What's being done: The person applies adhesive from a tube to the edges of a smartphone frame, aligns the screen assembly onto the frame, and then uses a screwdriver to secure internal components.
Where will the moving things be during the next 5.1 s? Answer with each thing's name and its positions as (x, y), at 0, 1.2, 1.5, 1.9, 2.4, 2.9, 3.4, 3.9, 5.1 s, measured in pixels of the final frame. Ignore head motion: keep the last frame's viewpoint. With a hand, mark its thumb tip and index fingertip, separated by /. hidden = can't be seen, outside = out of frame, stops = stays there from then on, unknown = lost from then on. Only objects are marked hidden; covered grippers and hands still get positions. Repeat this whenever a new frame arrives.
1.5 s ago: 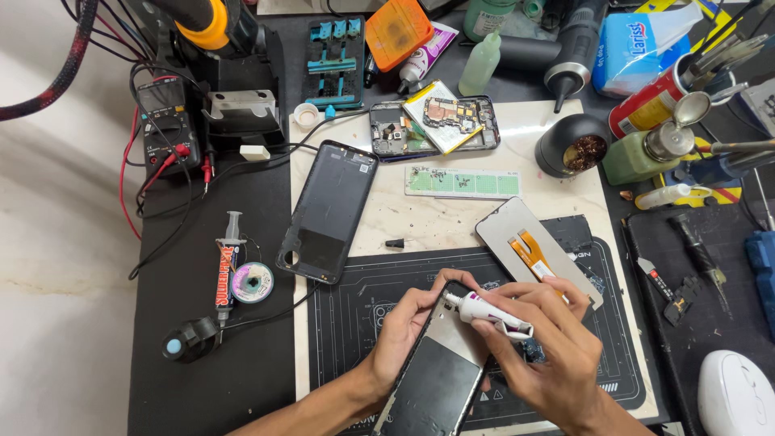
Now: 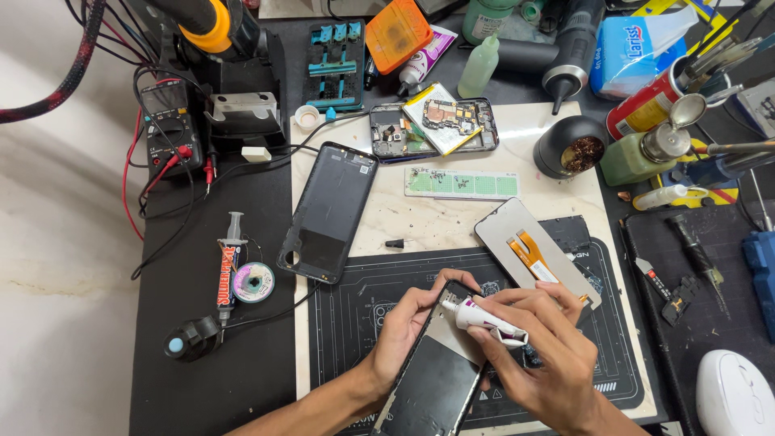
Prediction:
white and purple glue tube: (487, 321) (482, 331) (483, 331) (481, 335) (479, 336) (478, 340) (477, 343) (474, 346) (479, 340)
right hand: (475, 331)/(485, 306) (471, 341)/(482, 313) (471, 341)/(481, 313) (469, 345)/(477, 315) (469, 346)/(476, 316) (465, 351)/(472, 318) (464, 353)/(471, 320) (461, 355)/(467, 325) (467, 349)/(474, 317)

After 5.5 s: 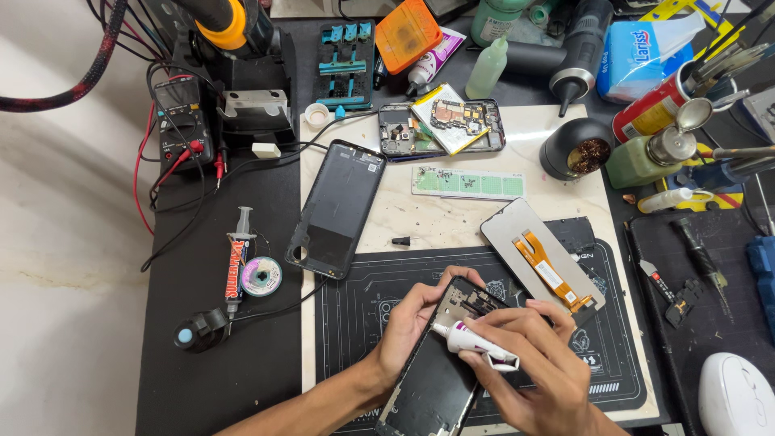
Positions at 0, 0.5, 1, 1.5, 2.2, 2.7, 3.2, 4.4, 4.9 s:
white and purple glue tube: (478, 343) (474, 350) (474, 350) (474, 351) (473, 354) (539, 302) (473, 345) (506, 331) (682, 260)
left hand: (437, 286)/(476, 287) (438, 286)/(476, 285) (437, 287)/(475, 286) (438, 286)/(476, 284) (438, 288)/(476, 287) (440, 283)/(484, 288) (440, 290)/(475, 286) (440, 290)/(481, 296) (456, 270)/(489, 294)
right hand: (465, 353)/(473, 321) (463, 362)/(469, 332) (462, 362)/(468, 332) (461, 364)/(466, 334) (461, 366)/(467, 334) (525, 314)/(525, 287) (463, 359)/(464, 328) (497, 347)/(499, 314) (665, 281)/(673, 242)

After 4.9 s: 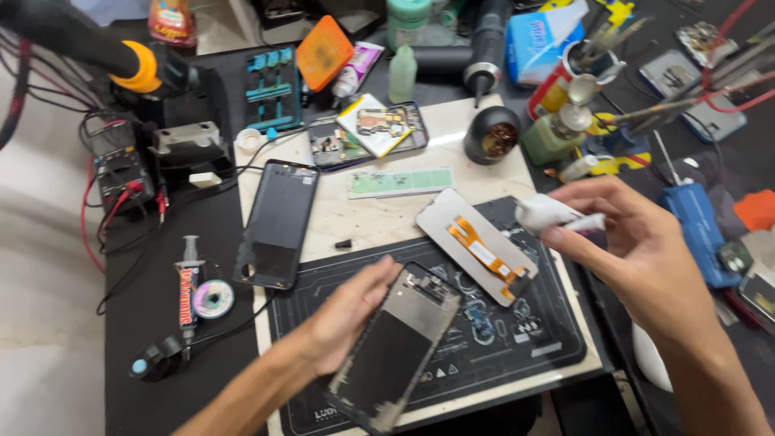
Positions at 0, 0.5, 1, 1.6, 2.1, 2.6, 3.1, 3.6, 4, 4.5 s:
black and silver phone frame: (395, 346) (381, 331) (388, 336) (393, 342) stops
white and purple glue tube: (557, 217) (550, 219) (542, 222) (415, 300) (383, 294) (382, 296) (385, 324) (235, 228) (243, 225) (267, 245)
left hand: (385, 264)/(426, 281) (438, 270)/(414, 296) (460, 326)/(425, 303) (442, 337)/(431, 285) (405, 312)/(399, 293) (405, 307)/(399, 299) (391, 334)/(410, 323) (263, 230)/(253, 231) (294, 242)/(231, 226) (305, 241)/(242, 219)
right hand: (546, 237)/(550, 202) (538, 230)/(561, 215) (534, 228)/(551, 209) (429, 316)/(429, 290) (423, 334)/(439, 336) (434, 315)/(424, 293) (438, 301)/(404, 292) (462, 299)/(445, 285) (476, 252)/(485, 220) (482, 291)/(503, 224)

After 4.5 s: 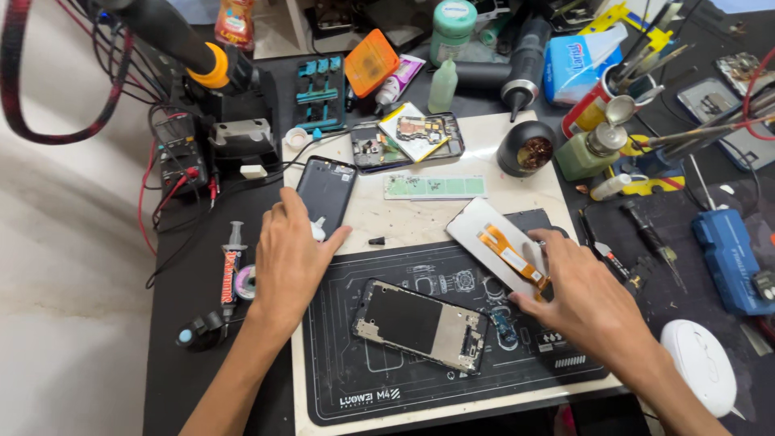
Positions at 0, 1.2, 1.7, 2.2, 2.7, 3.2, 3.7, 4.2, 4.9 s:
white and purple glue tube: (314, 230) (378, 244) (441, 265) (451, 284) (454, 288) (449, 301) (450, 287) (430, 284) (412, 261)
phone screen with orange flex cable: (505, 251) (442, 251) stops
crumpled white tissue: hidden hidden (505, 241) (482, 262) (483, 275) (478, 283) (482, 271) (537, 239) (550, 184)
left hand: (348, 231)/(295, 204) (403, 257)/(384, 227) (474, 278)/(455, 254) (480, 303)/(463, 264) (481, 308)/(465, 268) (472, 322)/(467, 279) (456, 306)/(450, 266) (454, 286)/(465, 291) (427, 252)/(451, 262)
right hand: (513, 296)/(539, 234) (486, 263)/(495, 243) (513, 254)/(519, 250) (504, 264)/(490, 258) (499, 285)/(485, 270) (495, 292)/(494, 277) (497, 285)/(497, 268) (554, 239)/(550, 228) (514, 241)/(525, 188)

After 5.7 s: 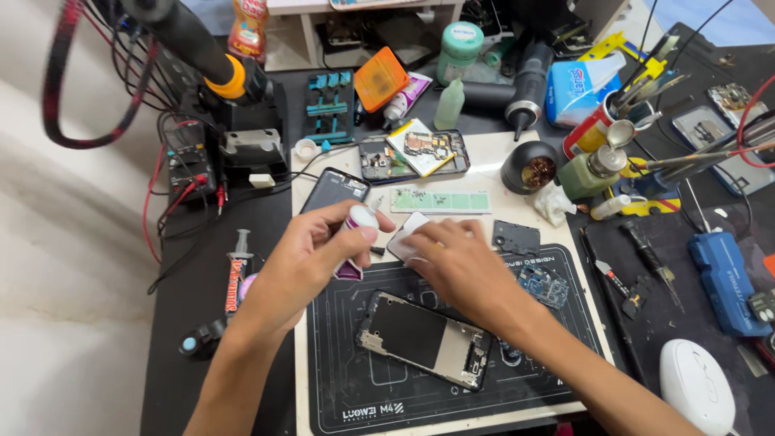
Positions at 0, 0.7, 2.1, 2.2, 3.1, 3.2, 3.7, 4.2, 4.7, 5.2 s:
white and purple glue tube: (356, 239) (403, 265) (440, 306) (440, 305) (442, 306) (432, 302) (452, 299) (549, 233) (564, 225) (564, 225)
small black glue cap: (378, 251) (483, 245) (517, 283) (516, 282) hidden hidden hidden (586, 227) (596, 247) (596, 247)
left hand: (370, 232)/(390, 229) (423, 281)/(417, 256) (471, 328)/(470, 287) (472, 329)/(476, 291) (459, 329)/(451, 269) (453, 325)/(440, 264) (462, 323)/(463, 267) (444, 283)/(434, 236) (446, 305)/(435, 277) (440, 297)/(429, 272)
right hand: (412, 268)/(405, 239) (488, 255)/(481, 235) (524, 290)/(517, 274) (524, 291)/(517, 273) (475, 288)/(480, 294) (478, 306)/(484, 298) (475, 283)/(477, 293) (586, 220)/(588, 226) (497, 251)/(508, 255) (452, 307)/(462, 227)

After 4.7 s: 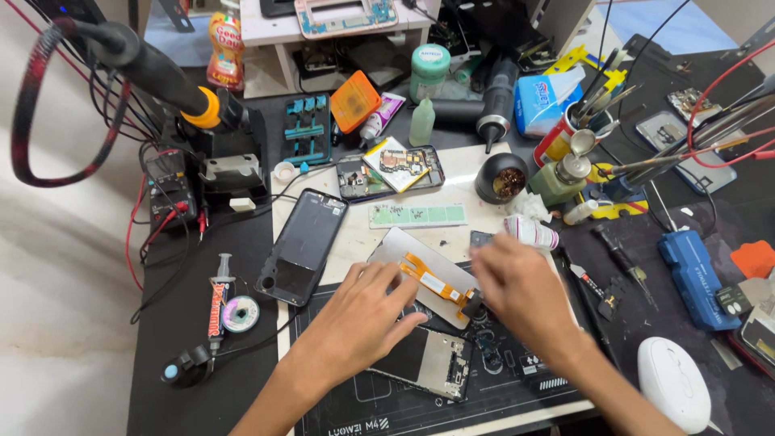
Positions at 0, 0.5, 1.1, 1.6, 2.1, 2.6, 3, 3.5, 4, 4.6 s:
black and silver phone frame: (412, 357) (412, 357) (412, 357) (412, 357) (408, 353) (405, 307) (418, 310) (403, 254) (416, 259) (413, 254)
phone screen with orange flex cable: (427, 277) (425, 275) (408, 273) (436, 279) (490, 255) (551, 214) (565, 216) (625, 209) (550, 232) (544, 243)
left hand: (422, 320)/(410, 293) (415, 313)/(403, 288) (376, 253)/(375, 233) (379, 330)/(360, 236) (346, 381)/(358, 306) (391, 354)/(391, 258) (425, 357)/(412, 296) (397, 278)/(358, 188) (416, 289)/(381, 192) (411, 284)/(378, 188)
right hand: (470, 262)/(481, 266) (431, 321)/(434, 241) (418, 332)/(441, 255) (468, 280)/(438, 263) (536, 253)/(481, 249) (606, 225)/(536, 206) (624, 226)/(548, 204) (638, 269)/(643, 182) (551, 304)/(672, 221) (550, 312)/(671, 234)

